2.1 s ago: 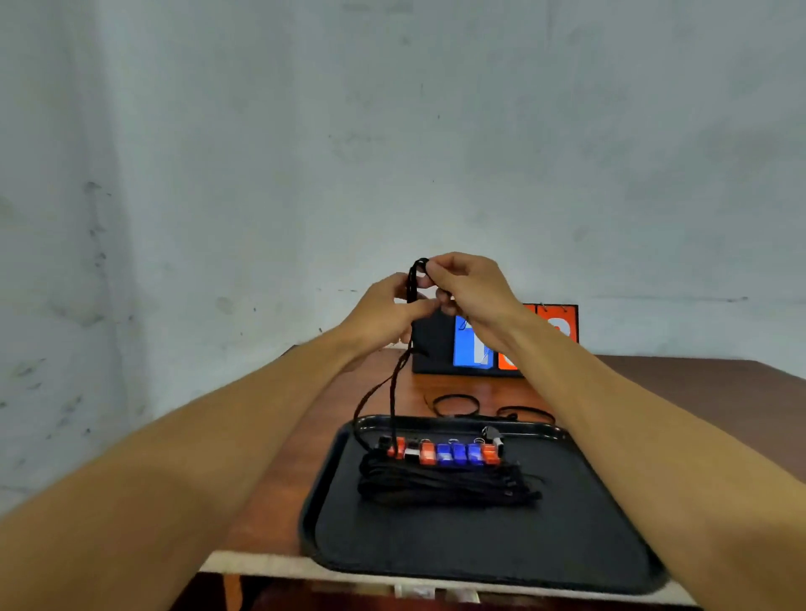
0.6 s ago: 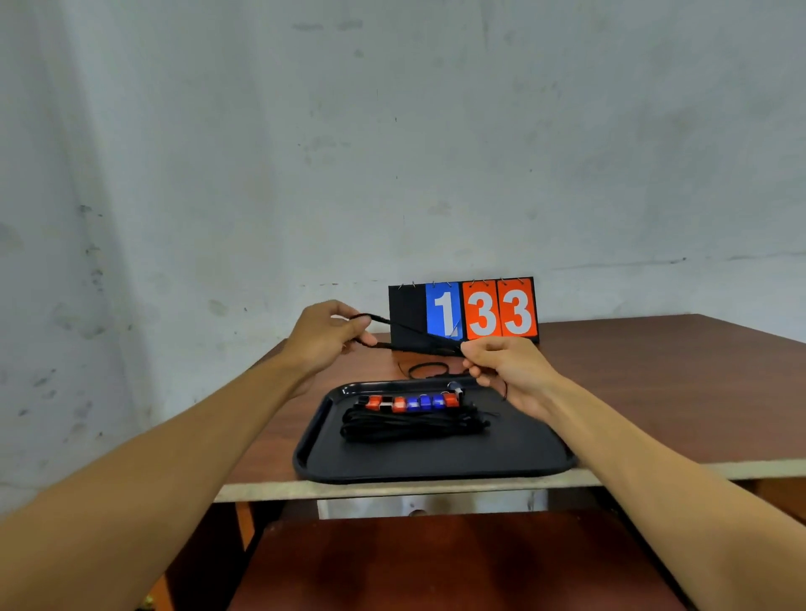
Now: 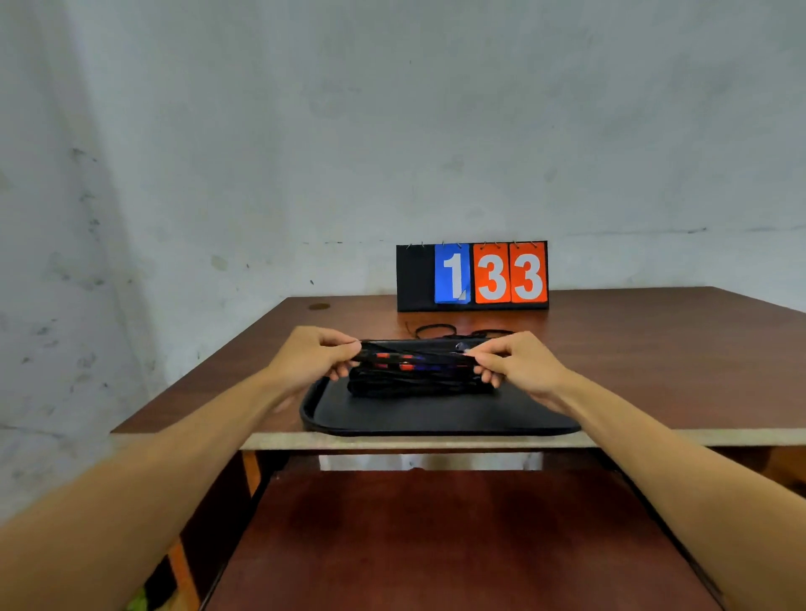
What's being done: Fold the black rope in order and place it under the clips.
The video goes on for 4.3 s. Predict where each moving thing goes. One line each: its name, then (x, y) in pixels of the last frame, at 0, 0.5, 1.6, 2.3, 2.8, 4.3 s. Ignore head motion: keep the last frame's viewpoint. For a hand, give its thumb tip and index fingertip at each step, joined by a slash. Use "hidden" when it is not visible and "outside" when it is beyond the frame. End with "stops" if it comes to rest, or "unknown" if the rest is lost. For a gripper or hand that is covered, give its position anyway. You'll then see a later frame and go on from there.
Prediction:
black rope: (416, 353) (415, 387) (421, 398) (421, 398) (421, 398) hidden
black rope: (456, 333) (456, 333) (456, 333) (456, 333) (456, 333) (428, 257)
left hand: (356, 350)/(364, 350) (356, 387)/(363, 381) (346, 369)/(356, 358) (433, 317)/(444, 318) (435, 297)/(444, 298) (438, 231)/(440, 256)
right hand: (478, 357)/(465, 358) (472, 383)/(473, 386) (479, 378)/(479, 378) (490, 330)/(486, 332) (457, 317)/(454, 320) (484, 158)/(488, 146)

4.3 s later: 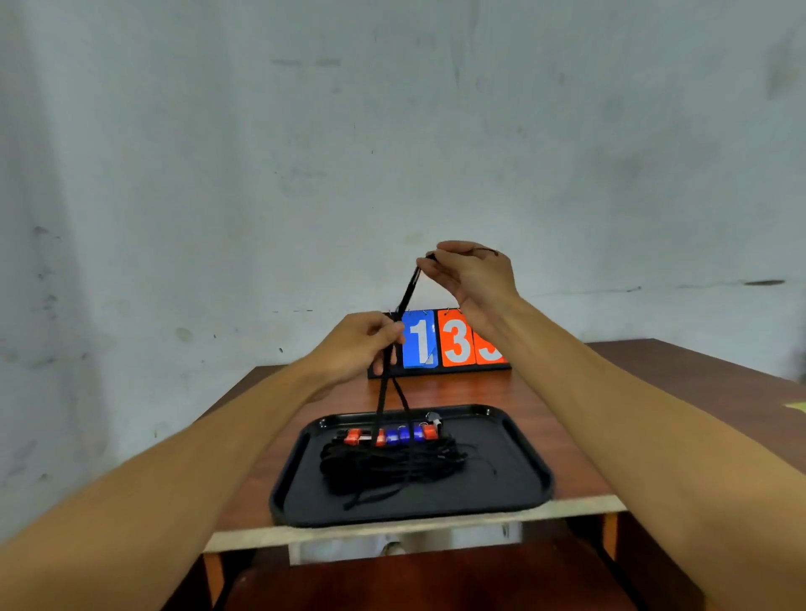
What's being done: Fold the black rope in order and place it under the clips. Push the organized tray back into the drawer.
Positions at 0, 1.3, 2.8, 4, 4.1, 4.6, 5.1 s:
black rope: (389, 355) (385, 385) (385, 475) stops
silver metal whistle: (433, 418) (433, 418) (433, 418) (431, 416) (434, 417) (451, 423) (442, 431)
left hand: (399, 321)/(402, 342) (344, 347)/(357, 362) (324, 483)/(328, 477) (409, 407)/(416, 404) (410, 408)/(417, 405) (414, 411)/(421, 411) (408, 418)/(414, 410)
right hand: (436, 259)/(438, 250) (416, 383)/(424, 405) (440, 473)/(436, 468) (433, 420)/(420, 408) (433, 421)/(425, 412) (448, 425)/(442, 416) (445, 432)/(438, 420)

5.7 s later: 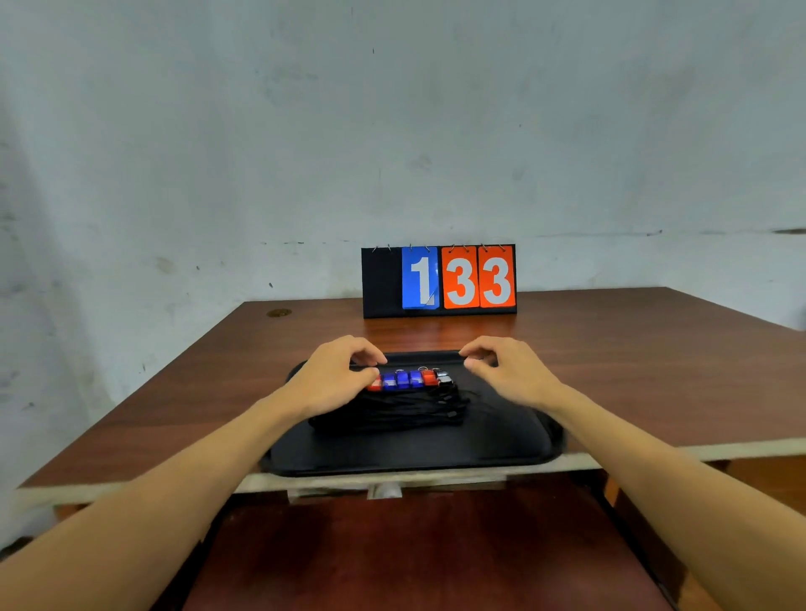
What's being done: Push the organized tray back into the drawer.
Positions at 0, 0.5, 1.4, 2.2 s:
silver metal whistle: (445, 379) (445, 379) (451, 381) (487, 577)
black plastic tray: (416, 412) (407, 411) (413, 416) outside
left hand: (376, 368)/(387, 360) (295, 393)/(295, 380) (285, 395)/(279, 401) outside
right hand: (466, 360)/(458, 351) (521, 391)/(514, 376) (547, 393)/(531, 395) (652, 601)/(633, 586)

